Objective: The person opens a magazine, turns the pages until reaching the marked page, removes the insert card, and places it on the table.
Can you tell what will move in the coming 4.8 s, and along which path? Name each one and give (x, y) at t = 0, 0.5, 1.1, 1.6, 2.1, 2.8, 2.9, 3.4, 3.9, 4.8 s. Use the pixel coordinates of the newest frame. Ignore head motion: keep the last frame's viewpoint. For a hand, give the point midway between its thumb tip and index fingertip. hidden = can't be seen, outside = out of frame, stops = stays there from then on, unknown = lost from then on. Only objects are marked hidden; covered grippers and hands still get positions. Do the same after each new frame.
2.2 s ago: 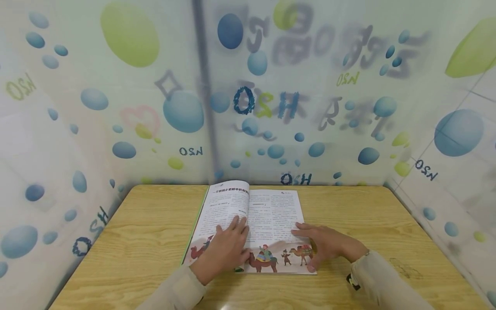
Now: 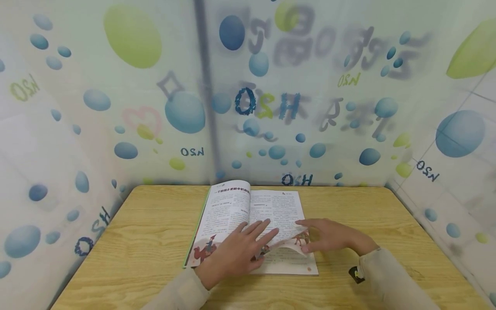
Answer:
left hand: (268, 244) (269, 247) (259, 245) (253, 246) (246, 243) stops
right hand: (295, 234) (300, 218) (297, 244) (296, 251) unknown

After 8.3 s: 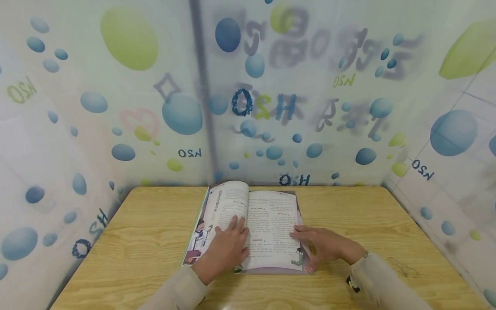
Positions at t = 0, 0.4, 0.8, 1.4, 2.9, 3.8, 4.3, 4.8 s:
left hand: (244, 238) (244, 239) (244, 239) (244, 239) (265, 249) (267, 245) (258, 242) (255, 243)

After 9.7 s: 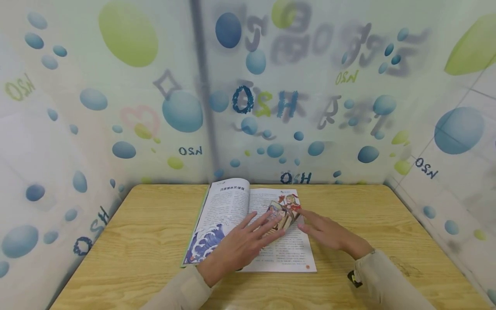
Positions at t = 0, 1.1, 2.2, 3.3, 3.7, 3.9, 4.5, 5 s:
left hand: (268, 238) (252, 241) (244, 240) (245, 237) (251, 239) (258, 243) (268, 245) (269, 242)
right hand: (295, 216) (295, 250) (295, 250) (293, 247) (292, 245) (292, 243) (290, 230) (296, 209)

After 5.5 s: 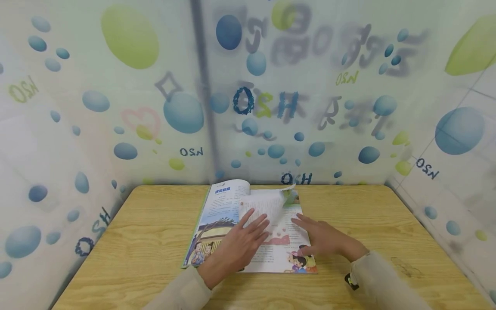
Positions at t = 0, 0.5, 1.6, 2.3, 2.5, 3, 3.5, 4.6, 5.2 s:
pink and white insert card: (276, 232) (276, 232) (276, 232) (276, 232) (276, 232) (272, 223) (273, 223) (281, 225) (314, 220)
left hand: (259, 240) (253, 242) (243, 237) stops
right hand: (291, 235) (291, 244) (290, 243) (274, 211) (269, 211) (266, 216) (265, 215) (286, 208) (318, 199)

